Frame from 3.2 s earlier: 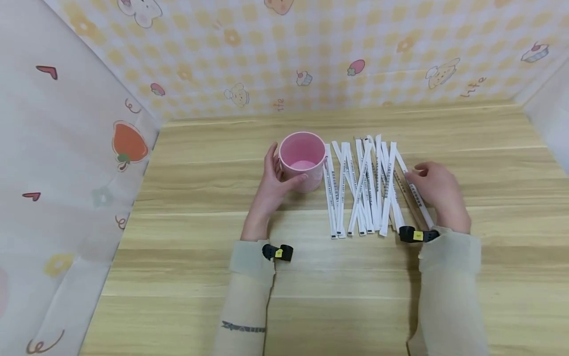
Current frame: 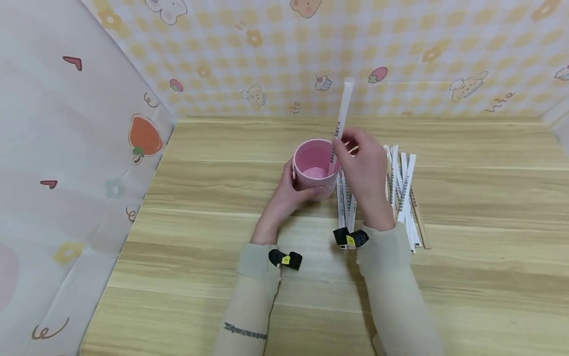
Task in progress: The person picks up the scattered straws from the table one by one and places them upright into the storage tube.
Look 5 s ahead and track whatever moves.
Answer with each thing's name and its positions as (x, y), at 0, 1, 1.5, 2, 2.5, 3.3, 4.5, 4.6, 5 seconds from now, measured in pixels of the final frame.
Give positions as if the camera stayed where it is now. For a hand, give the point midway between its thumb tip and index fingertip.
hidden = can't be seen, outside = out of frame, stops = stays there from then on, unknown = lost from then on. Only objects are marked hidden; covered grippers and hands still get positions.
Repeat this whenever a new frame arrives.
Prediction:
white paper-wrapped straw: (406, 192) (406, 192) (406, 192) (406, 192) (406, 192) (401, 197) (410, 193) (411, 192) (424, 185)

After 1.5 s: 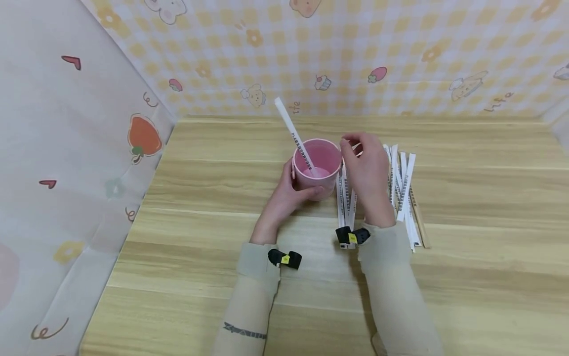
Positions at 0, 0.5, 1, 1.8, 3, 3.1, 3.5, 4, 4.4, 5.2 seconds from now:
white paper-wrapped straw: (405, 192) (405, 192) (405, 192) (400, 196) (410, 192) (411, 191) (423, 184) (433, 162) (426, 130) (392, 113)
right hand: (343, 137) (381, 141) (417, 156) (404, 177) (406, 180) (407, 180) (420, 173) (435, 149) (423, 128) (388, 109)

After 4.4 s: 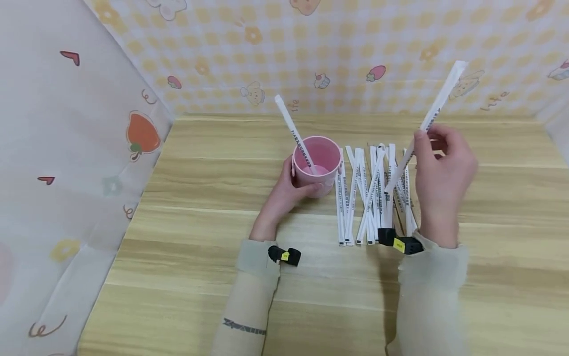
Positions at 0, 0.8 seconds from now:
white paper-wrapped straw: (424, 129) (392, 111)
right hand: (422, 126) (388, 108)

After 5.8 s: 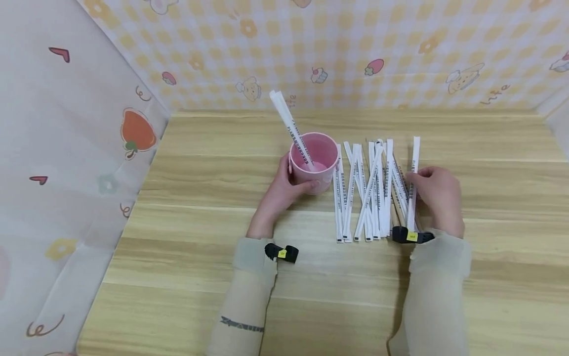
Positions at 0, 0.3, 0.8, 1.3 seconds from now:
white paper-wrapped straw: (413, 185) (418, 173) (426, 145) (452, 116)
right hand: (409, 176) (416, 161) (421, 141) (435, 124)

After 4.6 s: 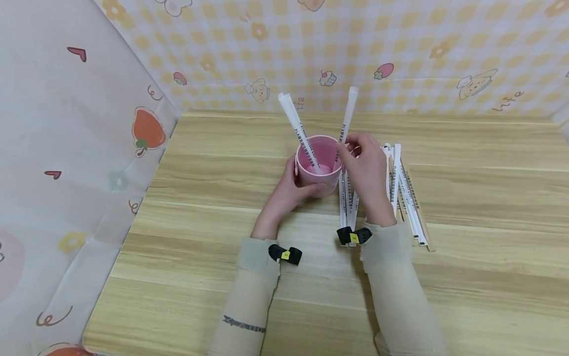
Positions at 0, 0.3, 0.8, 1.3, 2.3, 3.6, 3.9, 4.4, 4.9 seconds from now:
white paper-wrapped straw: (344, 131) (344, 130) (308, 131) stops
white paper-wrapped straw: (396, 185) (396, 185) (396, 185) (396, 185) (396, 185) (394, 187) (396, 186) (395, 179) (402, 173)
right hand: (339, 141) (339, 142) (341, 139) (344, 137) (398, 145) (392, 187) (394, 186) (394, 178) (401, 170)

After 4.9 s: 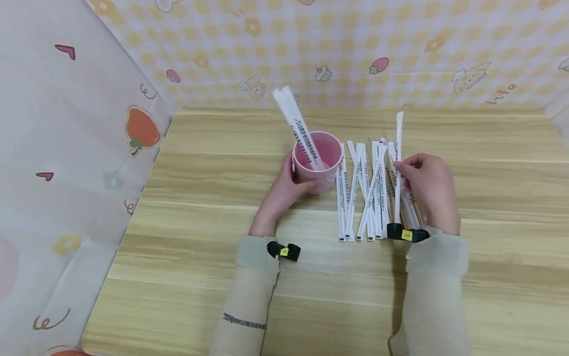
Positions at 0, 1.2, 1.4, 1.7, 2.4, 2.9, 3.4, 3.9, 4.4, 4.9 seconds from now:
white paper-wrapped straw: (398, 168) (417, 91) (416, 83) (412, 80) (355, 111) (346, 117) (342, 121) (306, 123) stops
right hand: (398, 165) (396, 117) (393, 112) (385, 108) (349, 125) (341, 133) (337, 136) (339, 137) (346, 136) (370, 141)

